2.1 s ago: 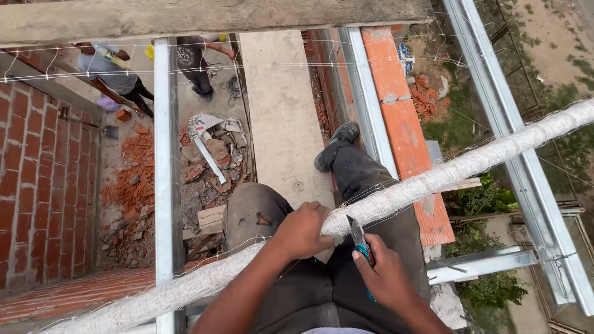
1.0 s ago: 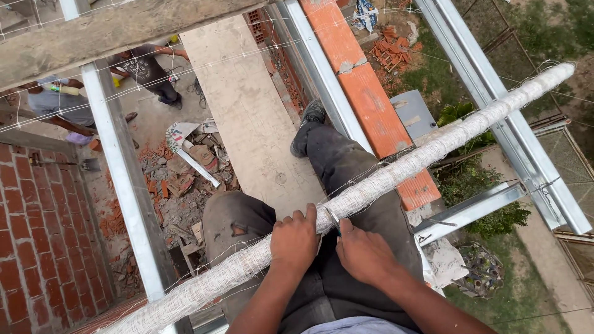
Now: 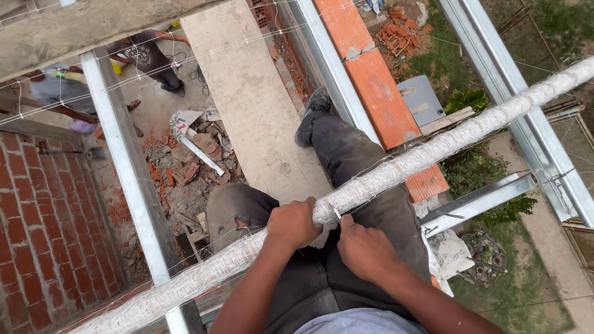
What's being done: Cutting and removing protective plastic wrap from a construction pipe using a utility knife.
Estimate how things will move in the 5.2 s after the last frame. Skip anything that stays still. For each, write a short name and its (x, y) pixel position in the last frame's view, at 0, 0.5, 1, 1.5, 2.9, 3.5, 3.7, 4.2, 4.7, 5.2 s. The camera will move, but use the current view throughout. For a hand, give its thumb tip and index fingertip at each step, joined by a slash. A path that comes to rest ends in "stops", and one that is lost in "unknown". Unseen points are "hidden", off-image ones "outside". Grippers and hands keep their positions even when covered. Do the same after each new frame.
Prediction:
long roll of white plastic netting: (251, 250) (249, 247) (240, 246) (237, 246) (260, 231) (257, 228) (255, 229) (248, 230) (246, 223) (242, 224)
teal utility knife: (341, 223) (338, 216) (336, 212) (333, 213) (340, 214) (333, 210) (331, 207) (329, 203) (328, 198) (325, 199)
left hand: (320, 227)/(308, 213) (314, 223)/(306, 209) (315, 225)/(307, 211) (313, 225)/(300, 215) (309, 202)/(310, 196) (305, 208)/(308, 195) (304, 209)/(307, 201) (301, 206)/(302, 208) (303, 206)/(299, 203) (308, 215)/(298, 201)
right hand: (349, 239)/(350, 234) (346, 234)/(348, 231) (339, 226)/(345, 213) (341, 228)/(341, 217) (333, 215)/(342, 196) (335, 224)/(340, 222) (333, 219)/(338, 214) (331, 215)/(337, 195) (329, 210)/(336, 192) (327, 214)/(332, 210)

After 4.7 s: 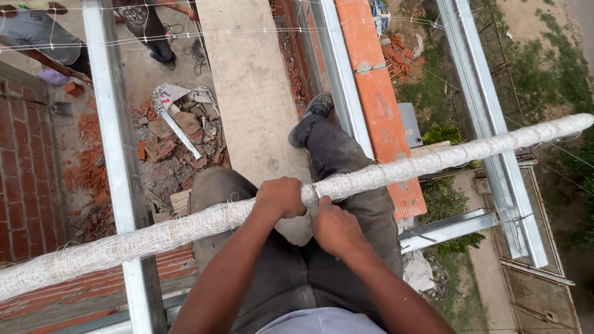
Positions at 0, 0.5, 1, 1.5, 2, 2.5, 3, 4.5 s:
long roll of white plastic netting: (237, 213) (233, 214) (232, 219) (235, 217) (231, 219) (230, 213) (225, 213) (224, 203)
teal utility knife: (320, 203) (319, 204) (312, 209) (314, 212) (315, 217) (314, 214) (315, 215) (314, 202)
left hand: (297, 206)/(293, 202) (301, 216)/(292, 200) (293, 227)/(294, 190) (289, 208)/(293, 200) (289, 210)/(289, 207) (285, 211)/(289, 206) (287, 217)/(284, 207) (294, 209)/(286, 180)
right hand: (320, 215)/(328, 199) (318, 218)/(323, 215) (314, 225)/(320, 220) (314, 230)/(320, 224) (313, 234)/(324, 216) (316, 234)/(319, 227) (312, 233)/(318, 231) (312, 215)/(322, 201)

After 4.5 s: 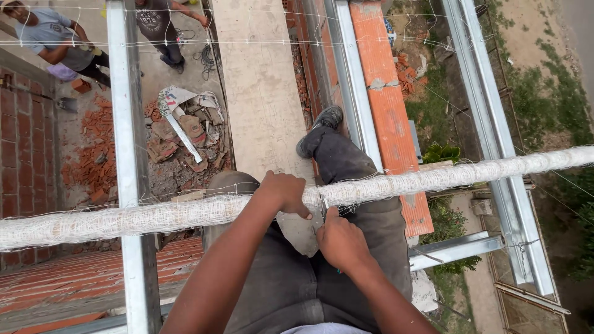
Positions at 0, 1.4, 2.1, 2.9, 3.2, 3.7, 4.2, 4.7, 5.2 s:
long roll of white plastic netting: (238, 208) (235, 204) (229, 231) (235, 234) (235, 234) (236, 232) (229, 230) (228, 229) (238, 228)
teal utility knife: (328, 212) (329, 214) (347, 236) (322, 235) (321, 229) (322, 235) (327, 254) (337, 248) (326, 232)
left hand: (309, 218)/(301, 187) (307, 201)/(309, 194) (303, 226)/(297, 214) (305, 237)/(296, 221) (306, 236)/(297, 221) (300, 233)/(297, 224) (307, 240)/(296, 222) (313, 219)/(312, 186) (309, 215)/(314, 206)
right hand: (326, 225)/(335, 211) (324, 227)/(336, 218) (342, 247)/(352, 249) (320, 246)/(327, 243) (322, 243)/(328, 243) (322, 251)/(328, 248) (329, 271)/(333, 267) (333, 256)/(339, 233) (322, 240)/(331, 239)

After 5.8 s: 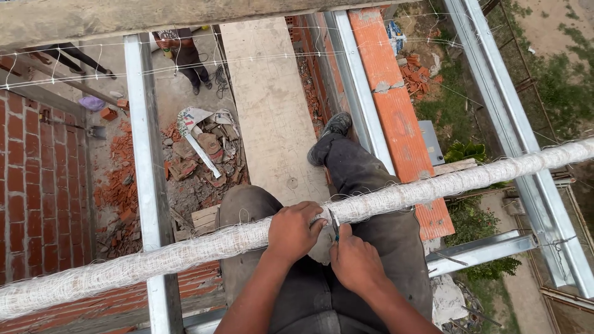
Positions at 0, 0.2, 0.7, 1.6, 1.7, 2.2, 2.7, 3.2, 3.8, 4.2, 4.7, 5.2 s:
long roll of white plastic netting: (250, 236) (251, 235) (248, 232) (246, 235) (246, 233) (245, 233) (236, 232) (248, 245) (249, 237) (243, 238) (242, 249) (251, 239)
teal utility knife: (336, 234) (335, 232) (338, 242) (334, 234) (332, 232) (330, 228) (347, 250) (337, 242) (335, 237) (344, 258) (330, 246) (334, 236)
left hand: (325, 221)/(321, 212) (324, 222)/(325, 217) (323, 218)/(323, 217) (319, 216)/(310, 213) (319, 216)/(309, 213) (318, 217)/(311, 207) (315, 203)/(306, 214) (321, 236)/(314, 221) (302, 226)/(305, 221) (312, 234)/(303, 217) (317, 244)/(306, 224) (308, 230)/(311, 205)
right hand: (337, 246)/(342, 241) (338, 246)/(342, 242) (340, 261)/(344, 256) (333, 243)/(339, 242) (333, 242)/(337, 242) (332, 239)/(337, 229) (345, 261)/(353, 262) (339, 255)/(344, 247) (336, 257)/(339, 246) (348, 272)/(353, 272) (329, 257)/(336, 250) (335, 249)/(340, 240)

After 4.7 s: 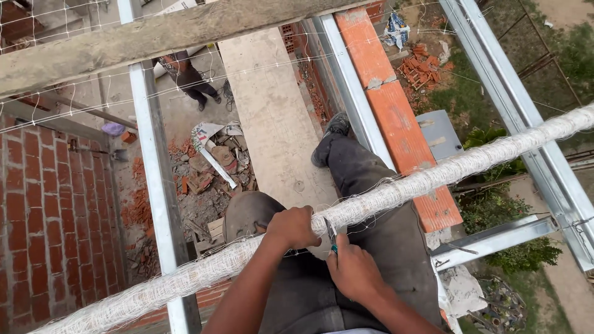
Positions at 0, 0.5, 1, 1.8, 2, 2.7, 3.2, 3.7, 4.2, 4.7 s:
long roll of white plastic netting: (248, 252) (257, 243) (256, 239) (252, 253) (251, 251) (240, 246) (253, 233) (249, 233) (257, 238) (255, 238)
teal utility knife: (333, 244) (336, 234) (334, 231) (334, 244) (331, 239) (331, 234) (333, 229) stops
left hand: (318, 242)/(307, 224) (311, 230)/(312, 206) (306, 223)/(309, 216) (315, 248)/(307, 238) (314, 245)/(307, 233) (316, 235)/(308, 194) (305, 218)/(308, 214) (301, 227)/(304, 222) (311, 231)/(311, 208) (305, 224)/(310, 218)
right hand: (333, 255)/(340, 247) (338, 246)/(343, 237) (335, 251)/(342, 224) (335, 259)/(339, 251) (333, 254)/(337, 243) (335, 251)/(340, 244) (335, 248)/(340, 242) (337, 251)/(340, 246) (339, 240)/(339, 235) (332, 242)/(338, 235)

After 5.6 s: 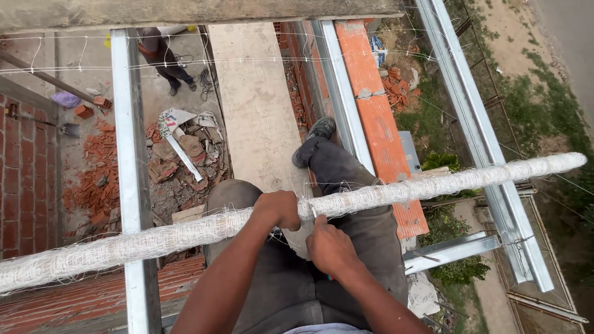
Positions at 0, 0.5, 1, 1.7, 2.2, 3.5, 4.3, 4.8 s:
long roll of white plastic netting: (234, 224) (236, 219) (243, 219) (361, 193) (362, 206) (237, 224) (244, 230) (243, 225)
teal utility knife: (316, 219) (319, 224) (317, 222) hidden hidden (321, 231) (338, 255) (334, 243)
left hand: (291, 227)/(288, 217) (290, 211)/(294, 204) (292, 210)/(295, 206) (304, 207)/(297, 202) (297, 208)/(293, 205) (290, 220)/(292, 215) (296, 218)/(299, 214) (298, 210)/(300, 208)
right hand: (315, 237)/(320, 230) (318, 233)/(324, 229) (314, 229)/(320, 226) (314, 222)/(320, 220) (314, 232)/(320, 235) (318, 241)/(324, 240) (321, 239)/(329, 238) (326, 236)/(334, 220)

